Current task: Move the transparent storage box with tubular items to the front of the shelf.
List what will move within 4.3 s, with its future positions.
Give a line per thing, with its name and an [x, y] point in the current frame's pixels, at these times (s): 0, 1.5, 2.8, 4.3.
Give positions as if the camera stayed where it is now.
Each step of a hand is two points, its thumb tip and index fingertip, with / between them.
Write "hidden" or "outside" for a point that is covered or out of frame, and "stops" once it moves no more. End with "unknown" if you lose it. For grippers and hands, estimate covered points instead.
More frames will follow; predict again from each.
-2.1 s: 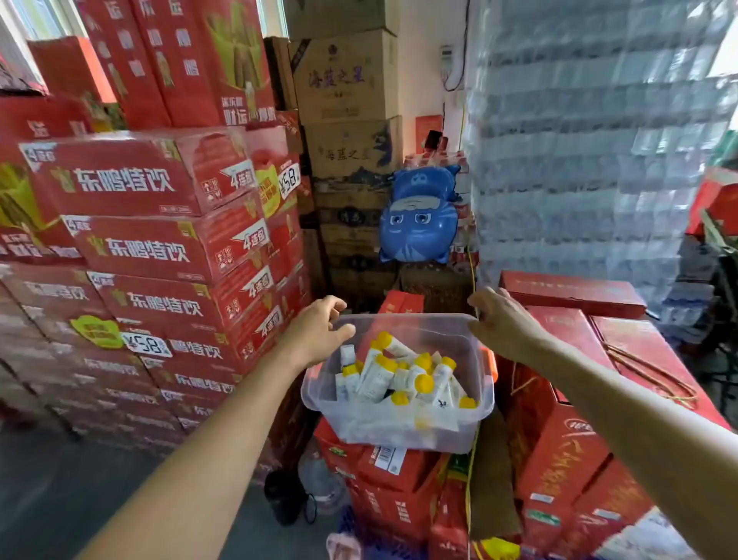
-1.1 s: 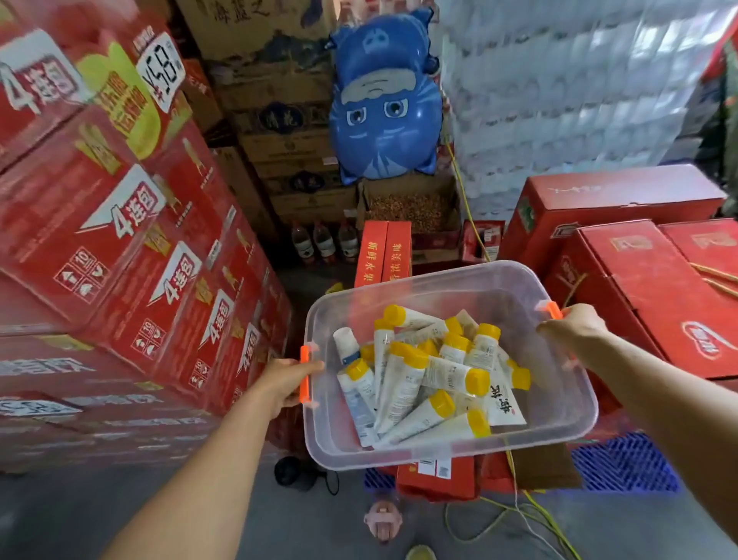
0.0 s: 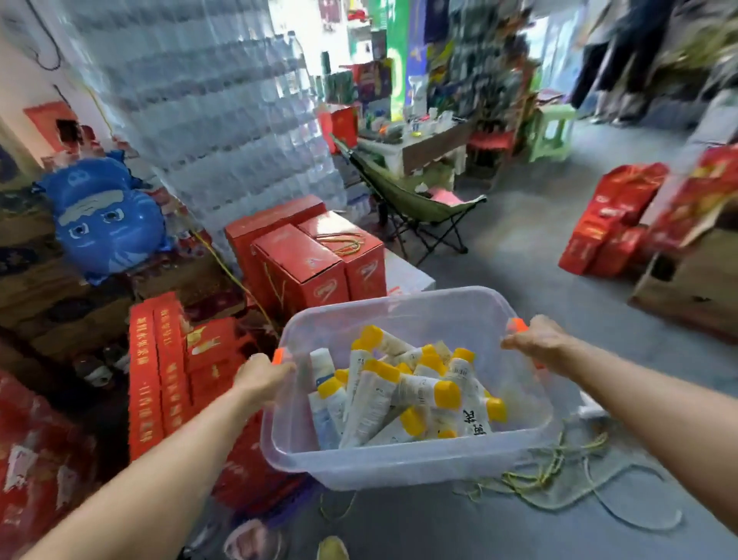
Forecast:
transparent storage box with orange latches: [409, 387] outside outside outside
left hand: [291, 358]/[278, 385] outside outside outside
right hand: [500, 345]/[518, 345] outside outside unknown

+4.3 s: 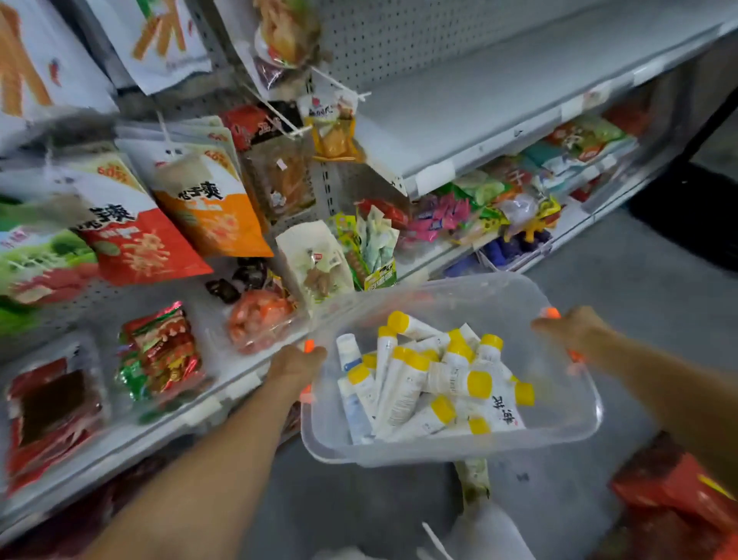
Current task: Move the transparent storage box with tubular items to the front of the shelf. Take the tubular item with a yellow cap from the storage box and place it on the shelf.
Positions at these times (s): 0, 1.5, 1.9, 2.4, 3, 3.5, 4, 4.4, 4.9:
transparent storage box with orange latches: [450, 369] [462, 312] stops
white tube with yellow cap: hidden hidden hidden [478, 265] [548, 148] [646, 84] [623, 11] outside outside
white tube with yellow cap: hidden hidden hidden [436, 296] [509, 196] [564, 109] outside outside outside
left hand: [321, 349]/[308, 363] [454, 327]/[432, 308] [451, 332]/[434, 317] [420, 285]/[419, 300] [510, 200]/[525, 208] [597, 94]/[582, 124] outside/[563, 19] outside outside
right hand: [536, 325]/[554, 346] [475, 330]/[468, 311] [476, 322]/[475, 313] [485, 266]/[502, 277] [564, 152]/[552, 168] [659, 92]/[626, 118] [622, 32]/[598, 69] outside outside

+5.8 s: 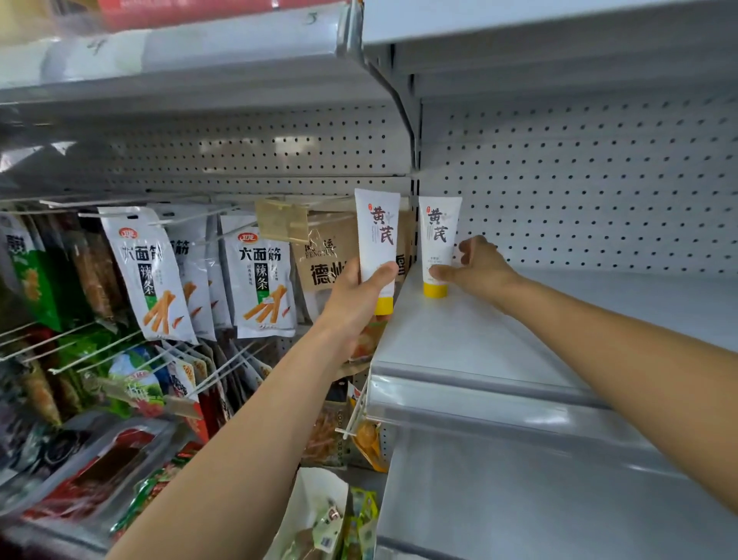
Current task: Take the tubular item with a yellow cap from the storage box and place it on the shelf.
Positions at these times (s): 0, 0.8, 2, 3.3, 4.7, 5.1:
white tube with yellow cap: [377, 248] [419, 272] [425, 272] stops
white tube with yellow cap: hidden hidden hidden outside [360, 434] [509, 271]
white tube with yellow cap: hidden hidden hidden outside [314, 397] [378, 296]
left hand: [392, 264]/[382, 253] [396, 280]/[398, 285] [312, 547]/[318, 545] outside [331, 490]/[310, 423] [422, 358]/[369, 306]
right hand: [430, 270]/[457, 249] [403, 325]/[421, 292] outside/[364, 556] outside [339, 507]/[354, 459] [478, 330]/[500, 299]

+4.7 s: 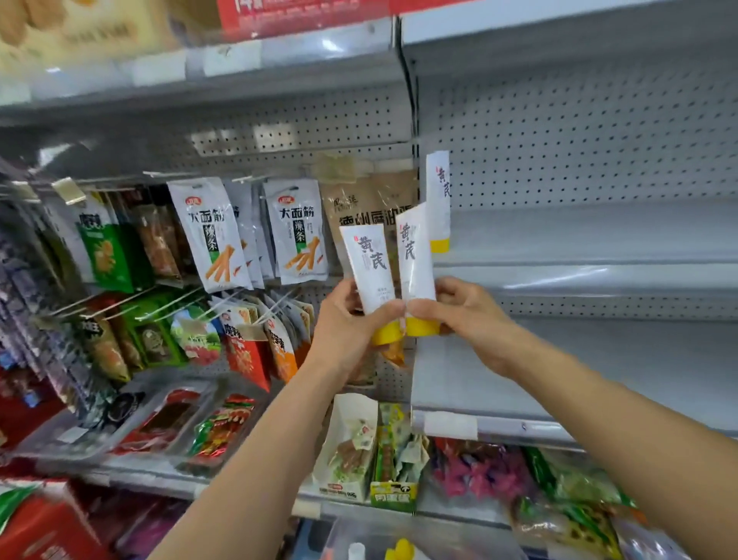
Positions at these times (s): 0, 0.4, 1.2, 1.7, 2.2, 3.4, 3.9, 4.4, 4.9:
white tube with yellow cap: [416, 269] [493, 182] [476, 191] [487, 181] stops
white tube with yellow cap: [372, 281] [410, 209] [426, 204] [423, 211] [464, 187] [486, 196] stops
left hand: [402, 303]/[380, 281] [447, 226]/[410, 207] [458, 216]/[422, 199] [445, 212]/[425, 206] [470, 198]/[450, 196] [460, 267]/[458, 261] [415, 488]/[411, 490] outside outside/[382, 553]
right hand: [409, 307]/[411, 292] [476, 219]/[488, 203] [472, 219]/[475, 202] [480, 214]/[478, 202] [457, 232]/[463, 210] [500, 255]/[495, 242] [470, 496]/[466, 486] outside outside

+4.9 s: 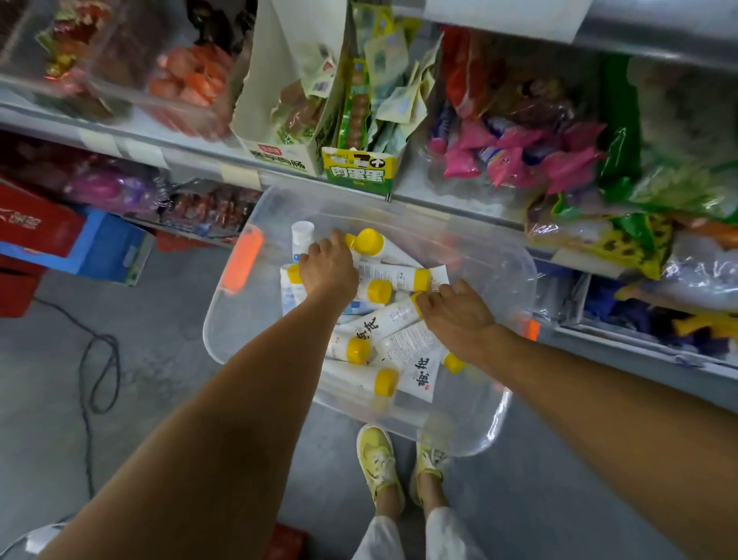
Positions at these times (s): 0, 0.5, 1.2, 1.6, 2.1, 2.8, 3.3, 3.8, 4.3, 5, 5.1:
left hand: [350, 268]/[335, 236] [328, 256]/[296, 256] unknown
right hand: [448, 328]/[439, 307] [445, 333]/[481, 324] unknown

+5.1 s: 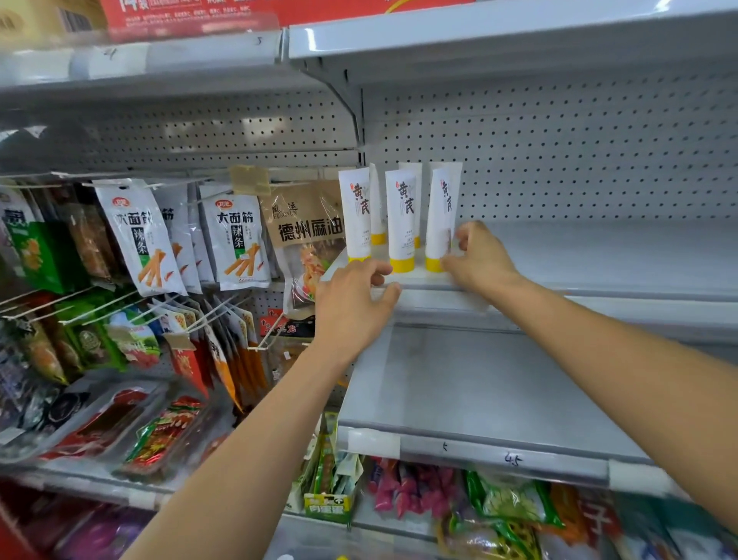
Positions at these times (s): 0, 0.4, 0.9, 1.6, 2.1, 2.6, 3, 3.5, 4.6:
white tube with yellow cap: hidden hidden hidden outside outside [335, 519] [325, 455] [376, 342] [482, 210]
white tube with yellow cap: hidden hidden hidden outside outside [285, 528] [286, 448] [322, 343] [428, 231]
left hand: [397, 281]/[391, 268] [347, 399]/[348, 388] outside outside outside outside/[293, 539] [312, 464]/[299, 442] [341, 362]/[323, 339] [456, 252]/[424, 223]
right hand: [444, 256]/[457, 239] [402, 381]/[392, 366] outside outside outside [338, 525]/[337, 542] [325, 469]/[323, 470] [360, 386]/[381, 358] [470, 241]/[485, 225]

